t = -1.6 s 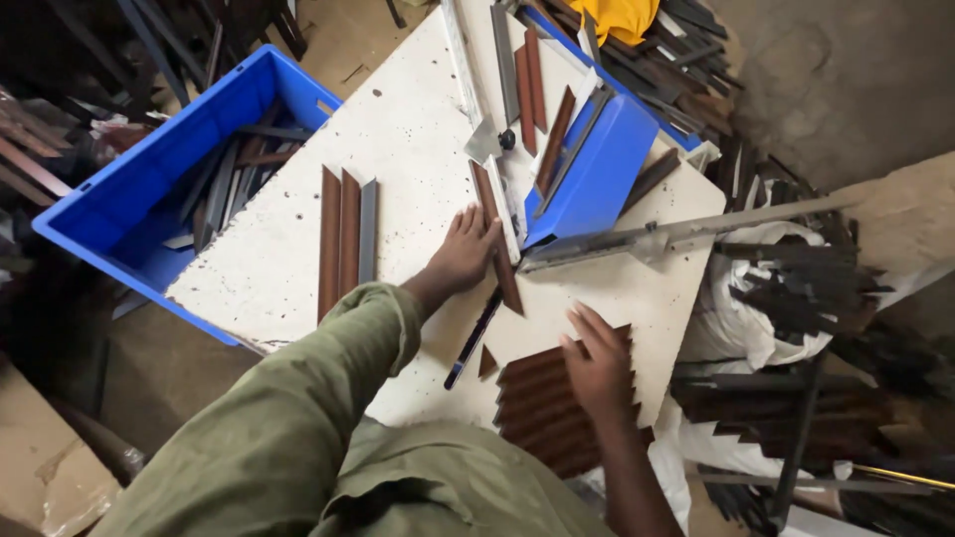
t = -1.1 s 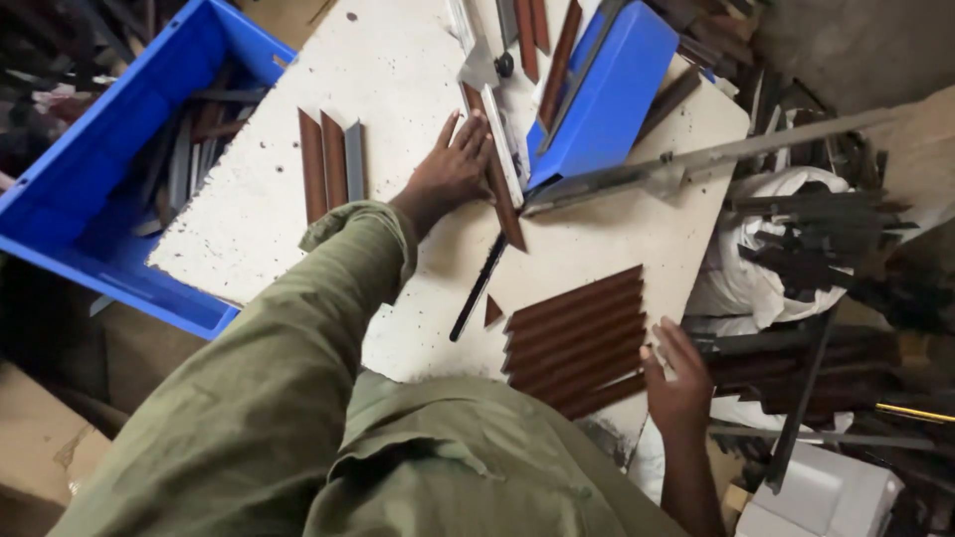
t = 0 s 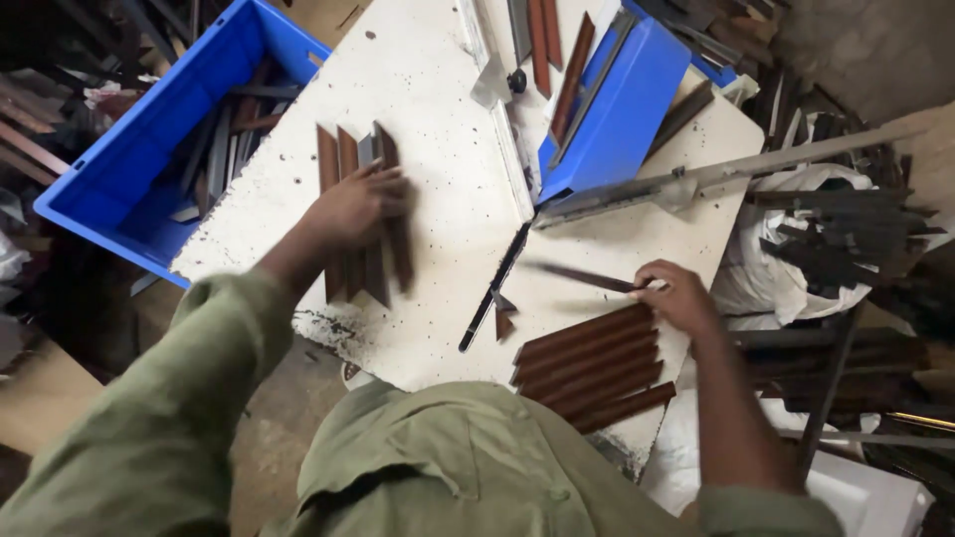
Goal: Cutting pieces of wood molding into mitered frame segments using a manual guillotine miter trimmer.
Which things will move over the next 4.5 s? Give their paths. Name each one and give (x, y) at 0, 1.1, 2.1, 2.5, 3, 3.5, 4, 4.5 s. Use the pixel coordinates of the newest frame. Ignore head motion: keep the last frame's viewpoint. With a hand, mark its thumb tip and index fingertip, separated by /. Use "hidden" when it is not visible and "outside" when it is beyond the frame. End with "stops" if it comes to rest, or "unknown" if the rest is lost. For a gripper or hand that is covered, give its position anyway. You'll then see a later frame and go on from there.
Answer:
short brown molding piece: (395, 209) (379, 162) stops
short brown molding piece: (585, 277) (513, 172) (394, 208) (385, 195) stops
short brown molding piece: (583, 331) (583, 331) (579, 263) (487, 206) (506, 183) (514, 166) (416, 215) (379, 196)
short brown molding piece: (586, 348) (586, 348) (586, 348) (586, 348) (586, 348) (590, 329) (582, 324) (486, 203)
left hand: (385, 212)/(406, 210) (514, 194)/(510, 133) (367, 228)/(412, 222) (491, 224)/(489, 189) (504, 206)/(505, 152) (515, 181)/(518, 134) (409, 177)/(422, 189) (475, 233)/(491, 194)
right hand: (630, 299)/(636, 287) (660, 360)/(662, 349) (624, 300)/(627, 281) (596, 309)/(598, 292) (646, 359)/(652, 348) (642, 336)/(646, 318) (637, 324)/(644, 314) (573, 306)/(577, 290)

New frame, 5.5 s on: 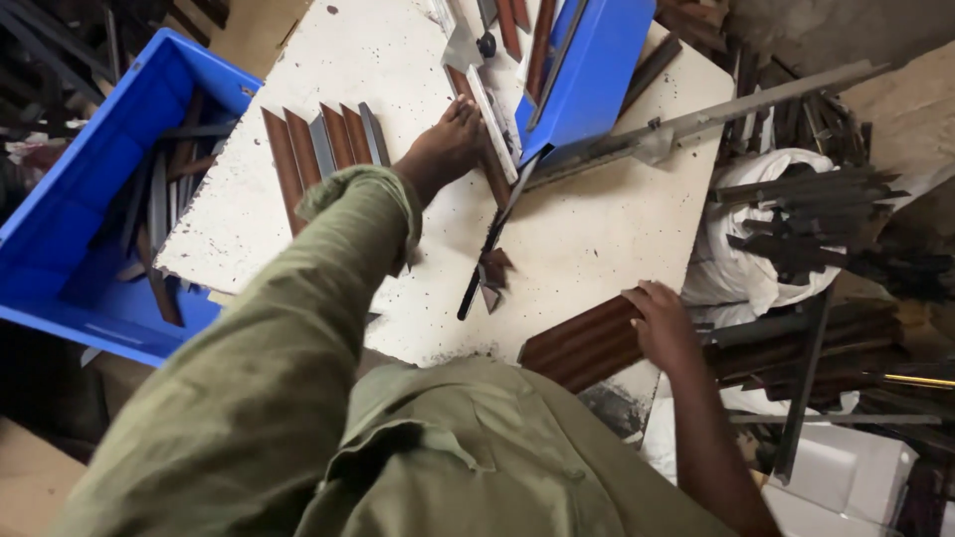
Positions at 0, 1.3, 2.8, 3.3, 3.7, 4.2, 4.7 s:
short brown molding piece: (483, 146) (340, 178) stops
short brown molding piece: (579, 325) (483, 159) (351, 154) stops
short brown molding piece: (585, 343) (585, 343) (454, 204) (472, 158) (482, 145) (478, 171) (367, 147)
short brown molding piece: (591, 358) (591, 358) (591, 358) (591, 358) (591, 358) (584, 351) (469, 209)
left hand: (480, 157)/(475, 117) (470, 192)/(471, 134) (452, 228)/(447, 193) (460, 182)/(463, 124) (476, 139)/(462, 105) (464, 158)/(476, 158) (426, 230)/(442, 203)
right hand: (632, 319)/(628, 294) (638, 337)/(645, 323) (513, 282)/(519, 261) (625, 331)/(630, 318) (648, 335)/(657, 319) (630, 348)/(621, 324) (521, 275)/(529, 251)

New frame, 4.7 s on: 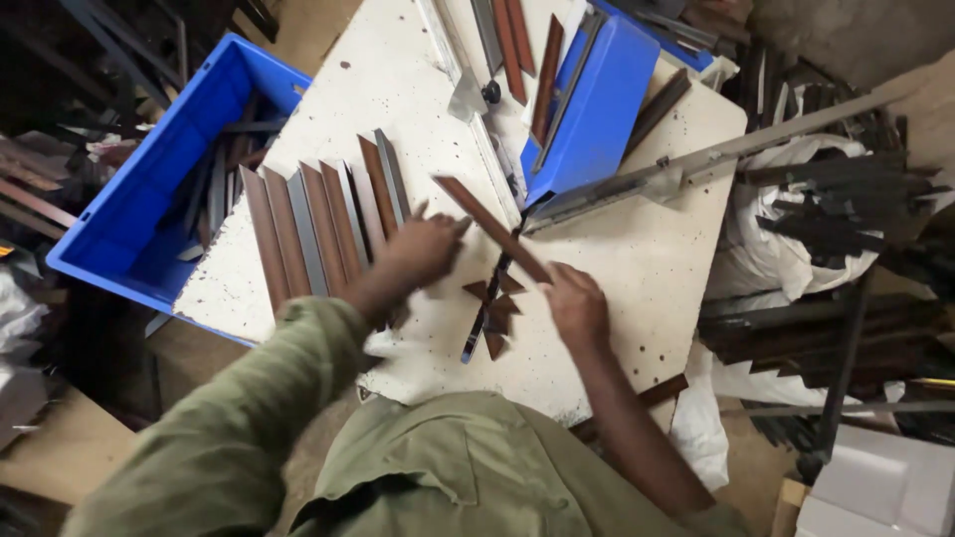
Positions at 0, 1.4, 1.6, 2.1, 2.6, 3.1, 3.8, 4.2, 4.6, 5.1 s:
short brown molding piece: (492, 230) (508, 178) (502, 187) (417, 225) (393, 179) (393, 179) (393, 179) (393, 179) hidden hidden
short brown molding piece: (645, 398) (632, 397) (629, 358) (526, 245) (480, 189) (495, 187) (496, 163) (489, 176) (430, 210) hidden
bunch of mitered molding segments: (286, 236) (286, 236) (286, 236) (286, 236) (286, 236) (286, 236) (286, 236) (286, 236) (277, 250) (351, 219)
left hand: (452, 245)/(467, 218) (496, 176)/(505, 147) (485, 182)/(509, 172) (423, 234)/(443, 219) (480, 214)/(486, 179) (474, 206)/(490, 172) (501, 173)/(495, 131) (483, 176)/(481, 168) (353, 249)/(394, 224) (399, 199)/(360, 191)
right hand: (546, 289)/(554, 265) (685, 382)/(671, 357) (680, 377)/(678, 352) (581, 292)/(585, 274) (633, 353)/(639, 339) (652, 345)/(659, 330) (694, 364)/(701, 349) (673, 360)/(676, 347) (561, 293)/(558, 279) (403, 214)/(428, 206)

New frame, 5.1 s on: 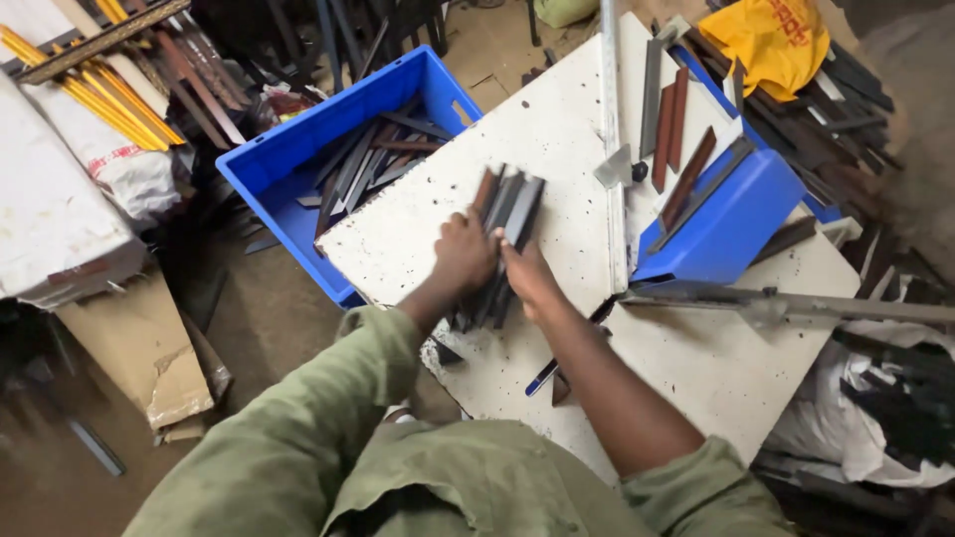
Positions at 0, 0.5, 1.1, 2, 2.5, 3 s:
bunch of mitered molding segments: (500, 239) (473, 211) hidden hidden hidden hidden
triangular molding offcuts: (564, 382) (564, 382) (564, 382) (564, 382) (621, 524) hidden
left hand: (501, 231)/(469, 210) (414, 267)/(407, 239) (315, 335)/(308, 312) (471, 404)/(480, 378) (479, 442)/(489, 412) (362, 510)/(368, 473)
right hand: (498, 245)/(518, 246) (525, 210)/(507, 220) (404, 322)/(412, 273) (719, 527)/(741, 515) (532, 488)/(541, 458) (707, 527)/(710, 520)

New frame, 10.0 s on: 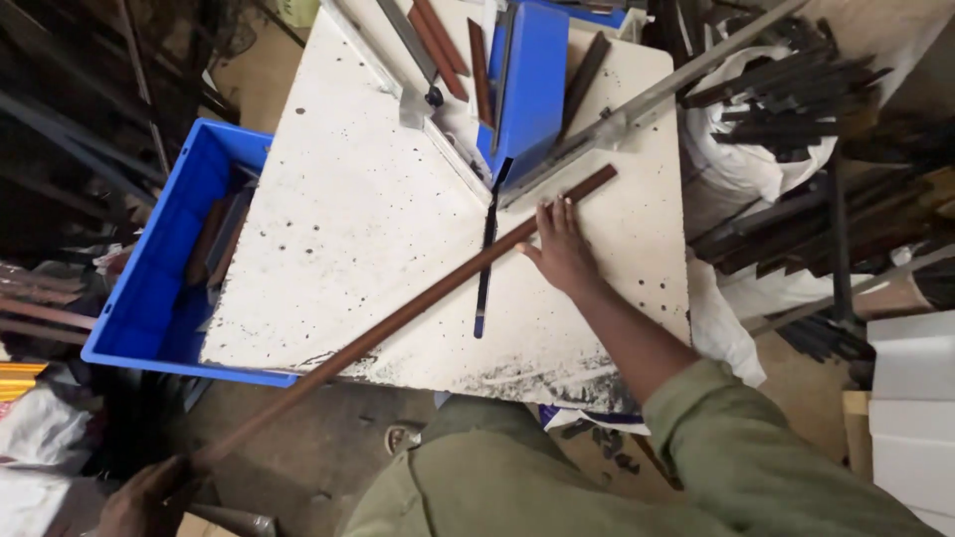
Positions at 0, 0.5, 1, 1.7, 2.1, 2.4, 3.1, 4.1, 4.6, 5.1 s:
long brown molding strip: (395, 321) (391, 296) (389, 292) (350, 296) (304, 349) (385, 343) (380, 309) (313, 355) (382, 309) (377, 302)
short brown molding piece with one square end: hidden hidden hidden hidden (575, 228) (614, 231) stops
left hand: (192, 480)/(175, 458) (330, 364)/(332, 328) (352, 333)/(367, 291) (344, 319)/(361, 284) (355, 332)/(370, 301) (420, 331)/(439, 301) (366, 336)/(379, 303) (377, 327)/(391, 305) (368, 331)/(375, 316) (370, 316)/(381, 297)
right hand: (520, 247)/(542, 205) (532, 213)/(558, 179) (536, 210)/(560, 180) (532, 206)/(554, 173) (536, 281)/(550, 256) (509, 268)/(505, 244) (537, 220)/(563, 185) (524, 291)/(531, 263) (540, 225)/(546, 195) (535, 214)/(556, 182)

